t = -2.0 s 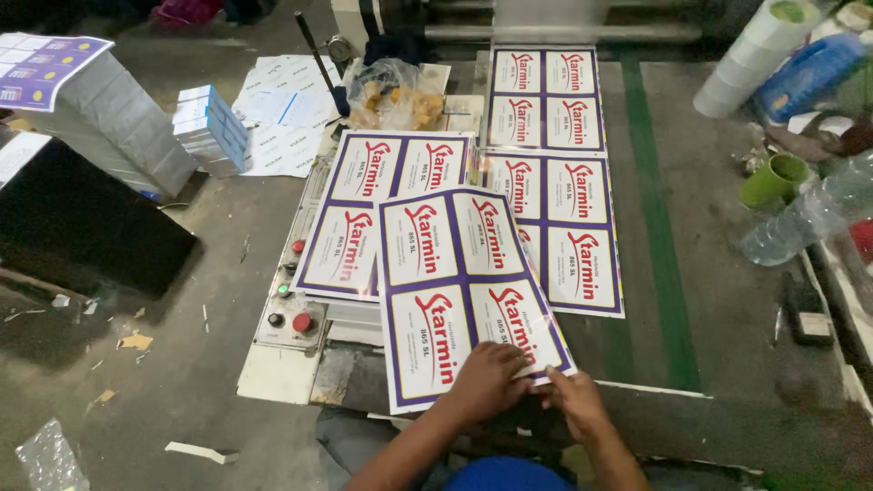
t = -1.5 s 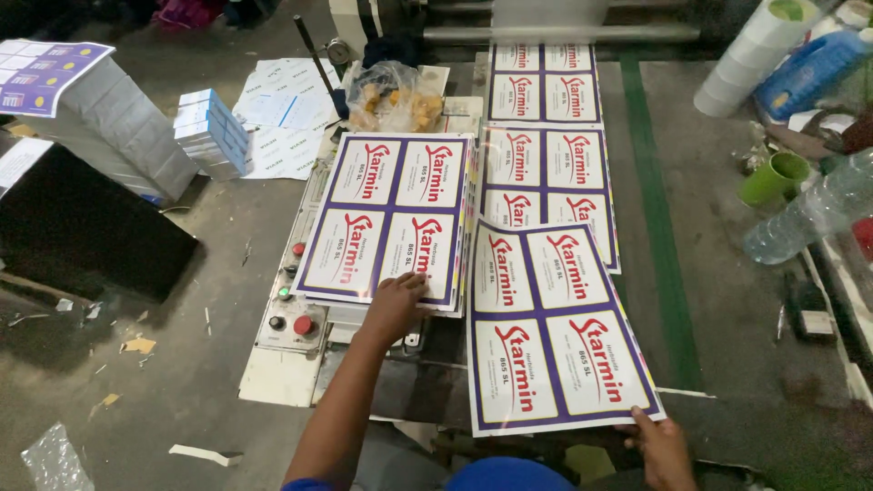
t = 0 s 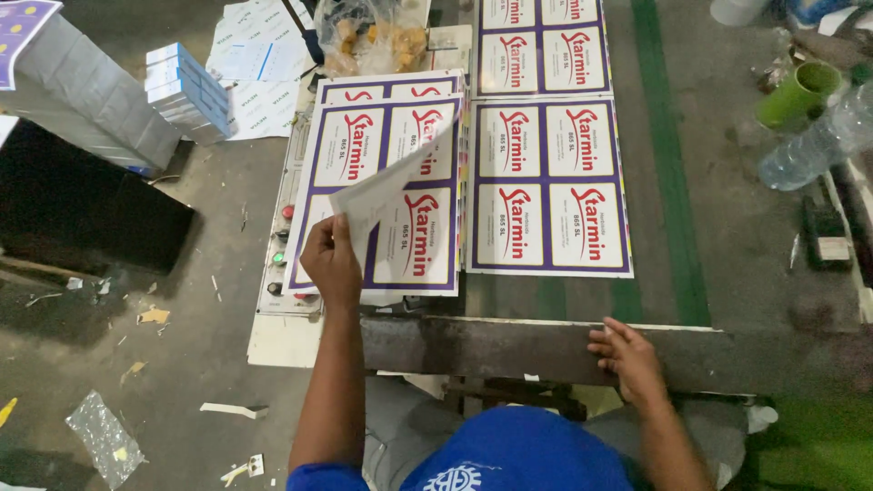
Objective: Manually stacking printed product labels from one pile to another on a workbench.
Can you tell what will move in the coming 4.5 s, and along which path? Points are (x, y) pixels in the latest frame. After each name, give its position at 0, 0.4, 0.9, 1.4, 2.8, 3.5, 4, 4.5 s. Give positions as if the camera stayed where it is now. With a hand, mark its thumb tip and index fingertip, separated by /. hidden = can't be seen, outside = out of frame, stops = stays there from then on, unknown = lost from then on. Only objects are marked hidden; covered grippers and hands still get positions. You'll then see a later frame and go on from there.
Starmin label sheet: (393, 175) (429, 206) (549, 240) (560, 258) (562, 64) stops
Starmin label sheet: (379, 198) (399, 205) (410, 207) (386, 183) (506, 254) (566, 262) (557, 221) (555, 84)
Starmin label sheet: hidden hidden hidden hidden (383, 166) (386, 164) (382, 164) (447, 230)
left hand: (347, 218)/(355, 225) (498, 317)/(503, 293) (461, 280)/(444, 259) (429, 301)/(420, 264) (444, 265)/(441, 251) (412, 241)/(409, 242) (397, 234)/(392, 233) (521, 319)/(513, 318)
right hand: (610, 331)/(606, 321) (529, 319)/(517, 314) (613, 329)/(611, 325) (624, 349)/(623, 345) (604, 336)/(596, 331) (640, 362)/(633, 357) (621, 315)/(613, 313) (543, 327)/(530, 317)

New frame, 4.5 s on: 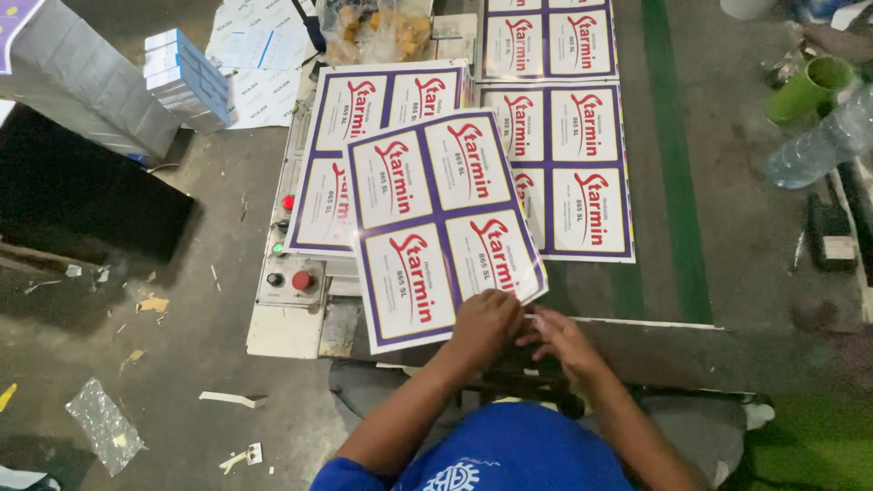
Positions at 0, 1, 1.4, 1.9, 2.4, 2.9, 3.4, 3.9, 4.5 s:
Starmin label sheet: (442, 224) (576, 257) (555, 230) (545, 157) stops
Starmin label sheet: (375, 154) (380, 156) (381, 153) (416, 200) (474, 232) (568, 260) (559, 249) (518, 189) (518, 189)
Starmin label sheet: hidden hidden hidden (375, 159) (375, 159) (375, 159) (381, 162) (380, 171) (461, 237)
left hand: (517, 313)/(510, 311) (417, 257)/(415, 242) (407, 240)/(403, 239) (471, 296)/(468, 289) (504, 310)/(502, 299) (431, 273)/(422, 249) (411, 242)/(401, 247) (406, 252)/(402, 248) (513, 322)/(509, 306)
right hand: (540, 321)/(526, 311) (652, 361)/(646, 357) (612, 334)/(607, 330) (579, 319)/(575, 311) (575, 317)/(569, 311) (653, 361)/(648, 354) (631, 352)/(624, 349) (615, 324)/(606, 322) (551, 314)/(545, 310)

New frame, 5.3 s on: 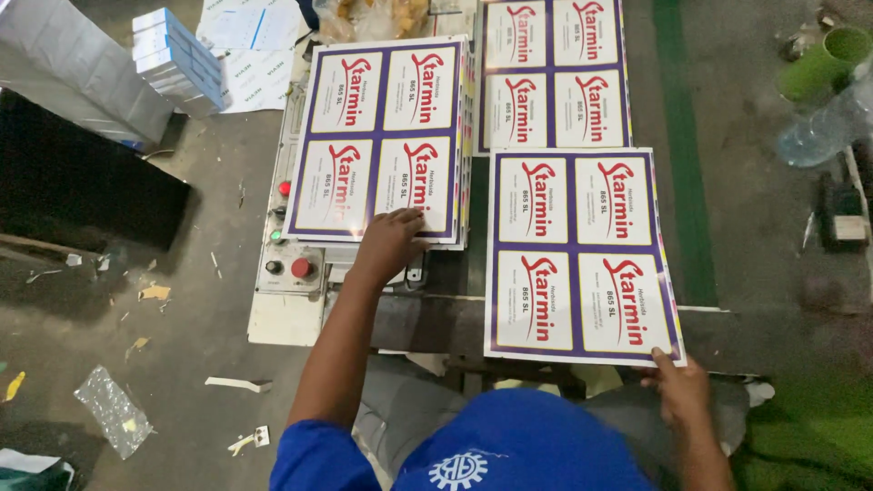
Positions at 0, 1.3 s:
Starmin label sheet: (576, 251) (557, 147)
Starmin label sheet: (379, 138) (473, 222)
left hand: (427, 247)/(422, 224) (538, 320)/(533, 304)
right hand: (656, 353)/(653, 350) (554, 309)/(545, 303)

